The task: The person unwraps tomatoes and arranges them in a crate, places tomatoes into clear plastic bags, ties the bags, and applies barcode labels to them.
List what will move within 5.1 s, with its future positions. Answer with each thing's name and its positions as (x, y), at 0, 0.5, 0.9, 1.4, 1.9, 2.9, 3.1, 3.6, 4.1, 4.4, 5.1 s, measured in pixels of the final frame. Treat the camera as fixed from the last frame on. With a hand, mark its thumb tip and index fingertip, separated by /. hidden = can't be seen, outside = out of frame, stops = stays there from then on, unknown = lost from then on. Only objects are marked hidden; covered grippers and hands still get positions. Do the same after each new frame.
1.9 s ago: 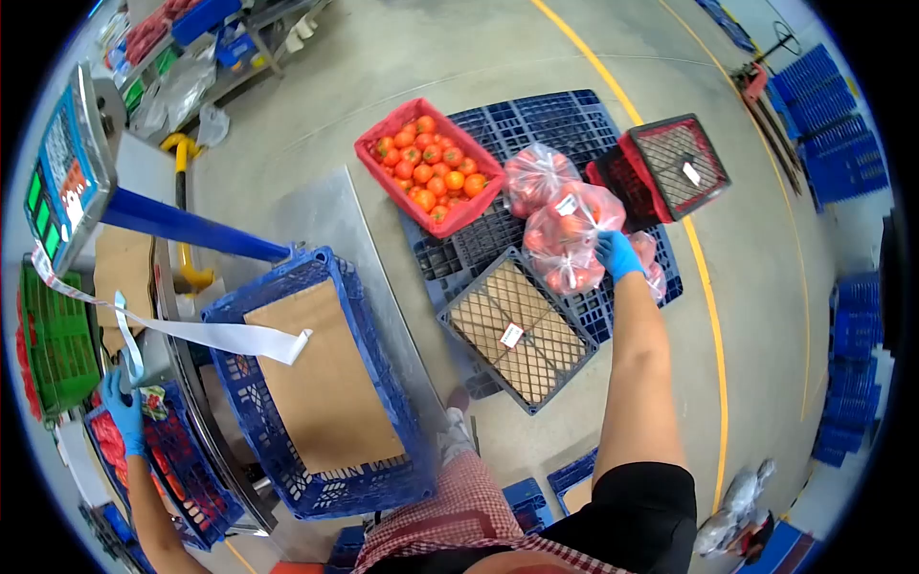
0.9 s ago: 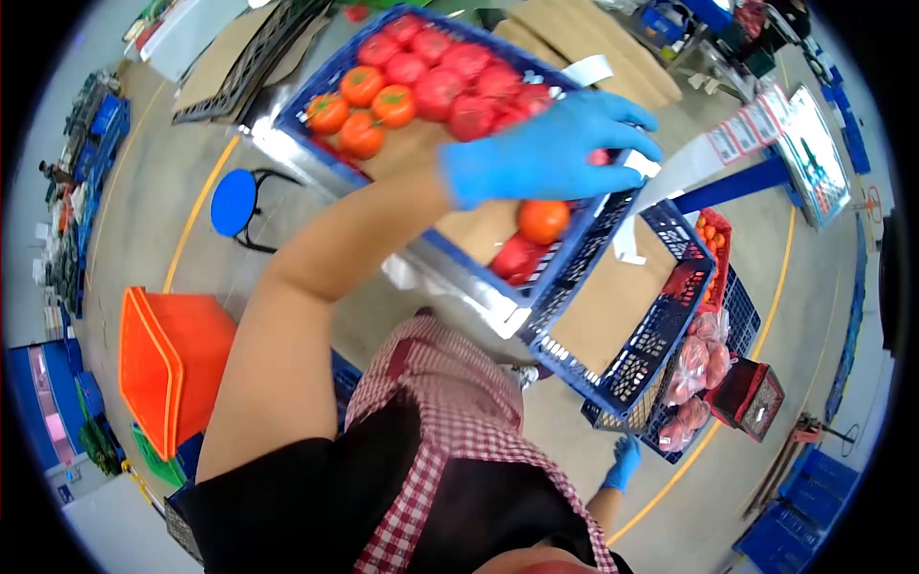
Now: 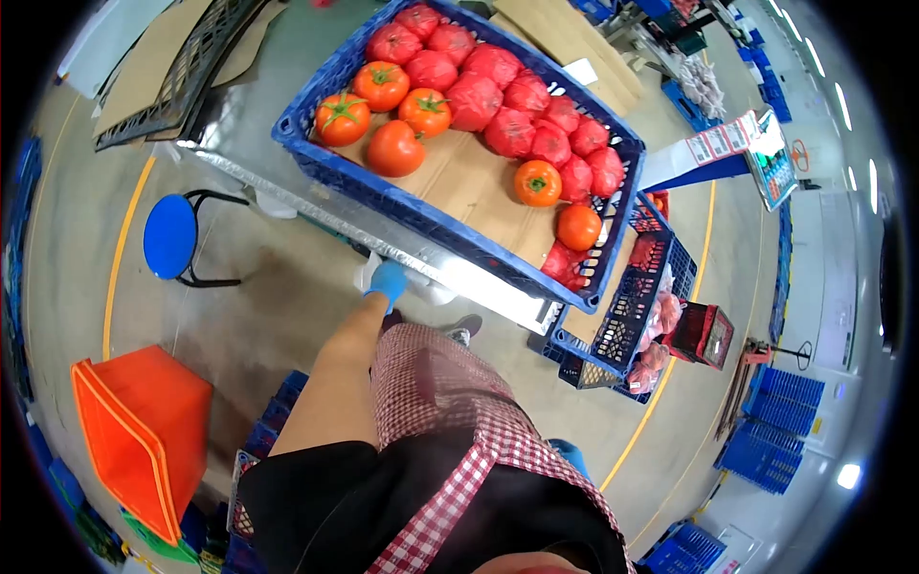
clear plastic bag: (381, 276) (380, 321) (363, 325) (490, 311) (609, 264) (442, 27) (449, 29) (431, 68) (435, 70) (431, 72) (529, 89)
tomato: (579, 227) (579, 227) (579, 227) (579, 227) hidden hidden hidden (588, 218) (559, 251) (527, 220) (620, 286)
tomato: (537, 184) (537, 184) (537, 184) (537, 184) (537, 184) (537, 184) (537, 184) (537, 184) (537, 184) (528, 169) (596, 203)
left hand: (402, 271)/(401, 270) (412, 297)/(401, 304) (424, 355)/(411, 353) (531, 440)/(509, 431) (598, 283)/(577, 190) outside outside (404, 28)/(408, 22) (438, 37)/(438, 30) (422, 36)/(423, 26) (554, 75)/(569, 47)
right hand: (550, 448)/(546, 442) (520, 453)/(519, 452) (536, 412)/(533, 405) (588, 372)/(559, 357) (756, 315)/(742, 312) (565, 239)/(583, 185) (566, 227)/(586, 173) (626, 189)/(595, 175) (561, 212)/(571, 170) (527, 177)/(532, 148) (622, 205)/(564, 173)

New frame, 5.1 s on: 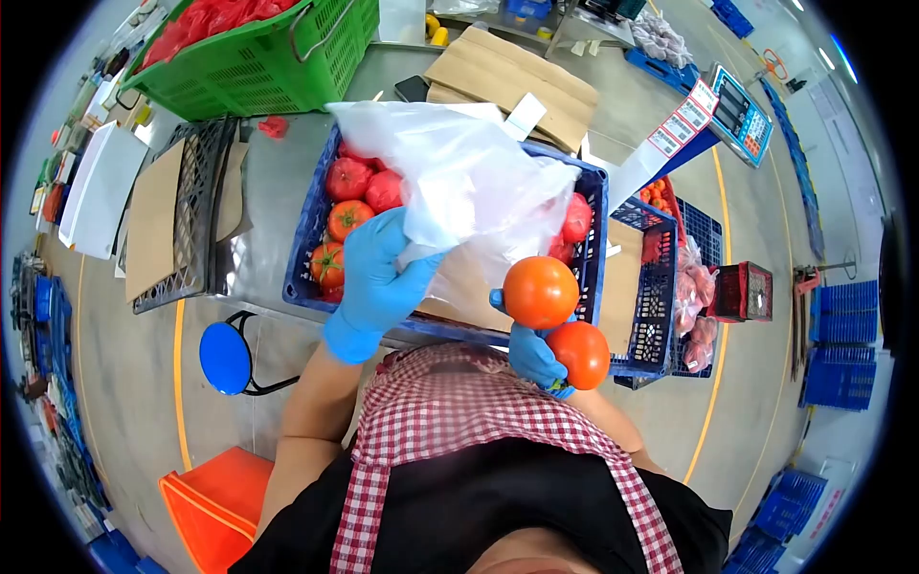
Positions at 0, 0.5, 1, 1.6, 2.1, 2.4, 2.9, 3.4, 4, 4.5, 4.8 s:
clear plastic bag: (467, 187) (475, 194) (458, 208) (478, 223) (498, 259) (493, 285) (498, 272) (514, 244) (520, 256) (514, 195) (532, 222)
tomato: (577, 354) (570, 330) (548, 341) (558, 339) hidden hidden hidden hidden hidden hidden hidden
tomato: (540, 291) (537, 275) (499, 286) (525, 281) (537, 254) hidden hidden hidden hidden hidden hidden
tomato: (382, 278) (382, 278) (382, 278) (382, 278) (382, 278) (382, 278) hidden hidden (343, 294) (526, 281) (524, 222)
tomato: (393, 234) (393, 234) (393, 234) (393, 234) (393, 234) (393, 234) (393, 234) (406, 245) (361, 217) (542, 204) (500, 165)
left hand: (442, 246)/(444, 214) (518, 288)/(504, 244) (467, 258)/(470, 245) (492, 300)/(476, 264) (517, 393)/(529, 379) (458, 359)/(478, 329) (407, 276)/(395, 221) (399, 269)/(406, 226) (327, 235)/(381, 223) (541, 218)/(549, 216) (525, 177)/(534, 176)
right hand: (556, 295)/(492, 297) (544, 287)/(500, 294) (531, 272)/(473, 297) (539, 264)/(483, 284) (585, 239)/(532, 228) (579, 234)/(543, 213) (562, 206)/(554, 178) (528, 177)/(528, 133) (531, 191)/(527, 177) (540, 161)/(530, 143) (590, 286)/(614, 274)

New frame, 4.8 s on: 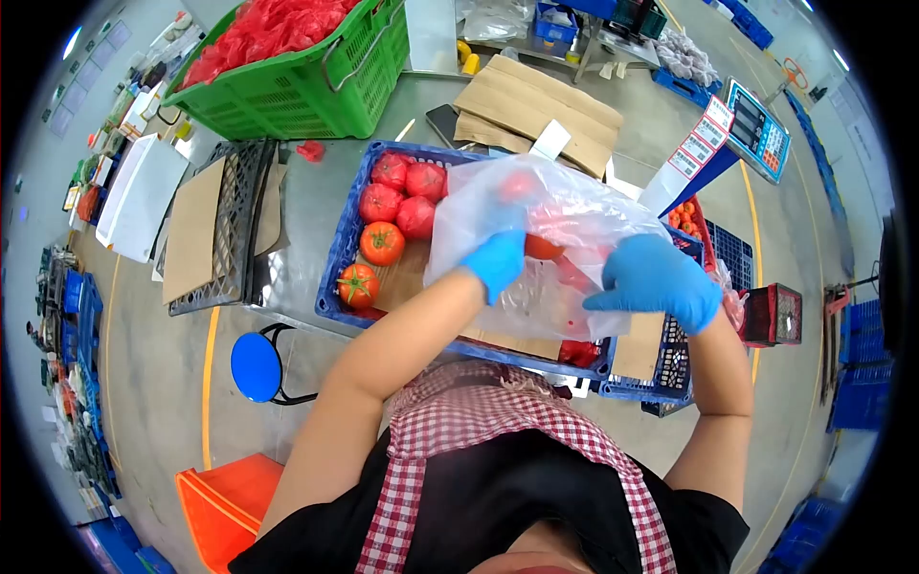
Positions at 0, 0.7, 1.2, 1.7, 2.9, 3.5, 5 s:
clear plastic bag: (546, 244) (497, 212) (500, 224) (496, 226) (512, 227) (544, 239) (670, 326)
tomato: (543, 245) (520, 224) (520, 224) (520, 224) (520, 224) hidden hidden
tomato: (381, 243) (385, 242) (400, 255) (421, 263) (337, 266) (507, 204) hidden
tomato: (358, 286) (358, 286) (364, 300) (387, 287) (321, 333) (574, 244) hidden
left hand: (542, 202)/(552, 201) (390, 265)/(372, 221) (397, 276)/(393, 234) (402, 304)/(382, 254) (313, 286)/(353, 267) (582, 208)/(587, 213) (680, 270)/(677, 267)
right hand: (599, 304)/(624, 294) (642, 200)/(681, 231) (625, 232)/(664, 257) (606, 238)/(643, 263) (612, 277)/(647, 299) (681, 275)/(716, 312) (719, 370)/(721, 381)

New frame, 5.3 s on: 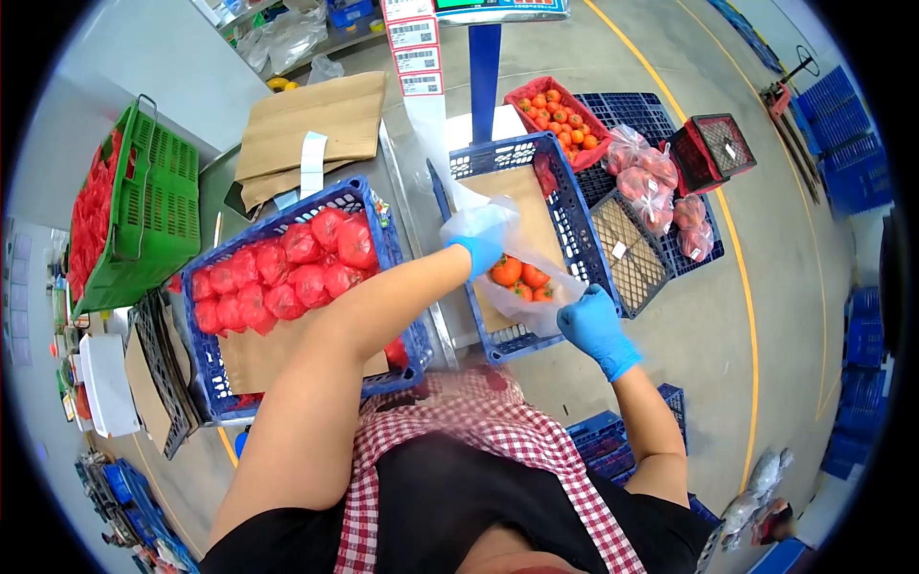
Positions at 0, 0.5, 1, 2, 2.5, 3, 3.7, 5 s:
clear plastic bag: (517, 273) (496, 285) (505, 285) stops
tomato: hidden hidden (314, 237) hidden hidden (292, 296) (253, 304) (253, 304)
tomato: hidden hidden hidden (225, 335) (225, 335) (225, 335) (244, 322) (261, 339)
tomato: hidden (287, 249) (287, 249) (287, 249) (287, 249) (287, 249) (287, 249) (239, 281)
tomato: hidden hidden (310, 241) (310, 241) (310, 241) (310, 241) (310, 241) (292, 236)
bunch of red plastic wrappers: hidden hidden hidden (284, 365) (255, 365) (272, 381) (243, 326) (198, 312)
left hand: (506, 220)/(504, 219) (323, 263)/(303, 227) (322, 352)/(307, 312) (287, 345)/(296, 324) (271, 364)/(255, 327) (284, 375)/(280, 360) (253, 313)/(251, 296) (187, 280)/(199, 266)
right hand: (568, 312)/(576, 323) (485, 324)/(478, 280) (341, 307)/(315, 286) (302, 233)/(305, 219) (329, 259)/(320, 240) (324, 299)/(324, 266) (352, 329)/(354, 311) (244, 250)/(246, 237)

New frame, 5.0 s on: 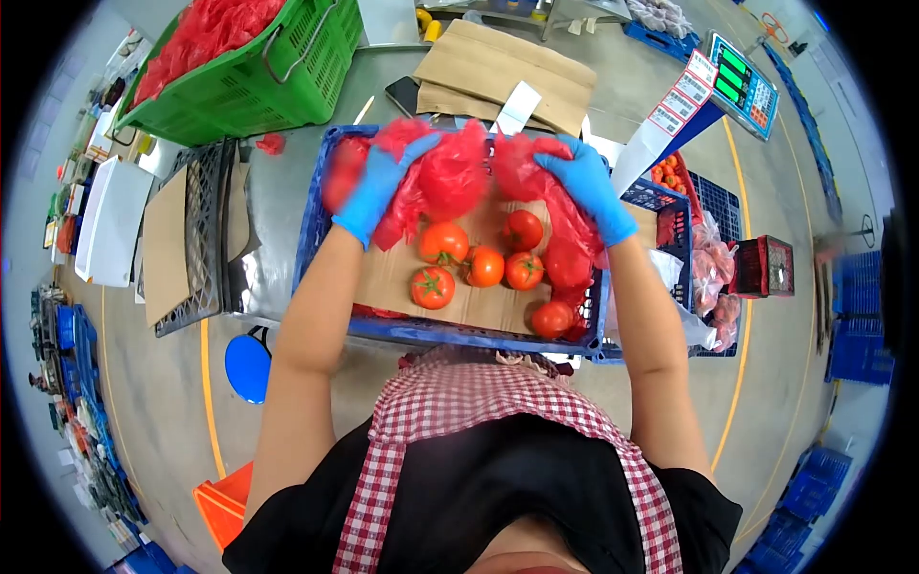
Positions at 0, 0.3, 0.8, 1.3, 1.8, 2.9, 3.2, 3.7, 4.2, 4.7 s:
tomato: (451, 175) (442, 184) (427, 200) stops
tomato: (385, 202) (385, 202) (386, 203) (386, 203) (407, 237) stops
tomato: (352, 156) (352, 156) (352, 156) (352, 156) (352, 156) (352, 156) (370, 177) (451, 187) (465, 204) (475, 217)
tomato: (390, 163) (390, 163) (390, 163) (390, 163) (390, 163) (411, 150) (417, 173) (427, 207) stops
bunch of red plastic wrappers: (409, 179) (455, 223) (358, 220) (376, 234) (363, 336) (323, 238) (236, 266) (300, 230) (257, 273) (294, 266)
left hand: (433, 136)/(441, 132) (425, 179)/(474, 181) (355, 228)/(348, 172) (391, 213)/(389, 196) (359, 293)/(381, 278) (334, 233)/(335, 197) (229, 262)/(228, 217) (297, 217)/(309, 164) (245, 260)/(264, 219) (287, 220)/(309, 166)
right hand: (538, 156)/(533, 145) (436, 189)/(442, 166) (561, 260)/(566, 236) (614, 205)/(611, 193) (388, 281)/(376, 259) (403, 135)/(409, 119) (371, 188)/(367, 169) (456, 132)/(475, 116) (478, 210)/(483, 203) (307, 237)/(305, 197)

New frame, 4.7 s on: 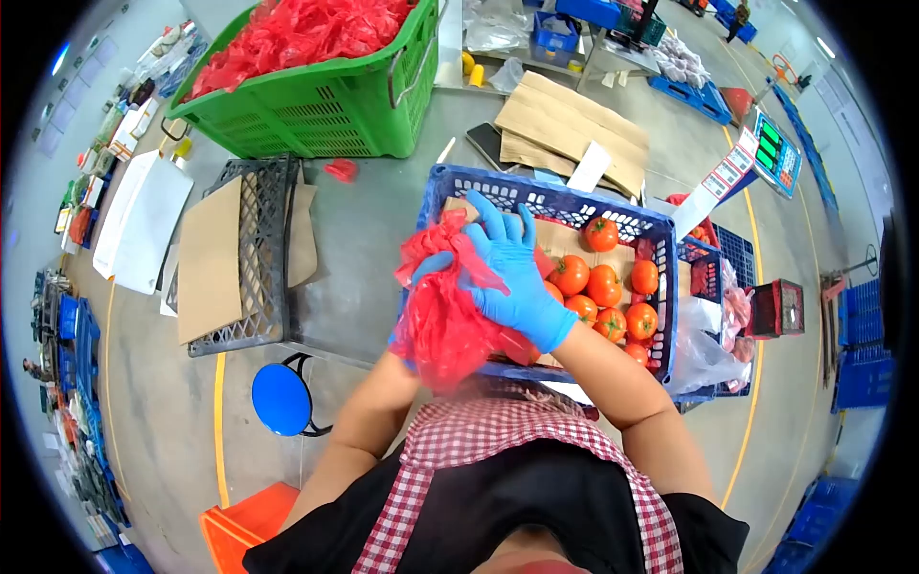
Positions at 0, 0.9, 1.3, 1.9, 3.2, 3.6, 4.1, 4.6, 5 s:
clear plastic bag: (699, 346) (699, 346) (699, 346) (699, 346) (699, 346) (699, 346) (699, 346) (687, 338) (681, 338)
tomato: (580, 310) (580, 310) (580, 310) (580, 310) (687, 311) (705, 353) (720, 335) hidden hidden
tomato: (545, 298) (545, 298) (545, 298) (545, 298) (546, 300) (580, 286) (710, 305) (715, 308) (742, 332)
tomato: (527, 255) (527, 255) (527, 255) (527, 255) (527, 255) (572, 298) (689, 339) (703, 347) (733, 351)
bunch of red plastic wrappers: (452, 304) (469, 244) (436, 212) hidden hidden hidden hidden hidden hidden
left hand: (466, 256)/(482, 205) (492, 252)/(439, 191) (439, 204)/(446, 180) (461, 186)/(459, 163) (550, 326)/(544, 279) (586, 310)/(578, 263) (702, 302)/(715, 290) (708, 296)/(723, 313) (737, 328)/(744, 335)
right hand: (461, 276)/(465, 235) (471, 216)/(468, 203) (459, 194)/(463, 153) (638, 283)/(638, 270) (710, 325)/(676, 299) (718, 348)/(703, 355) (734, 331)/(715, 335) (688, 330)/(676, 330) (686, 335)/(675, 333)

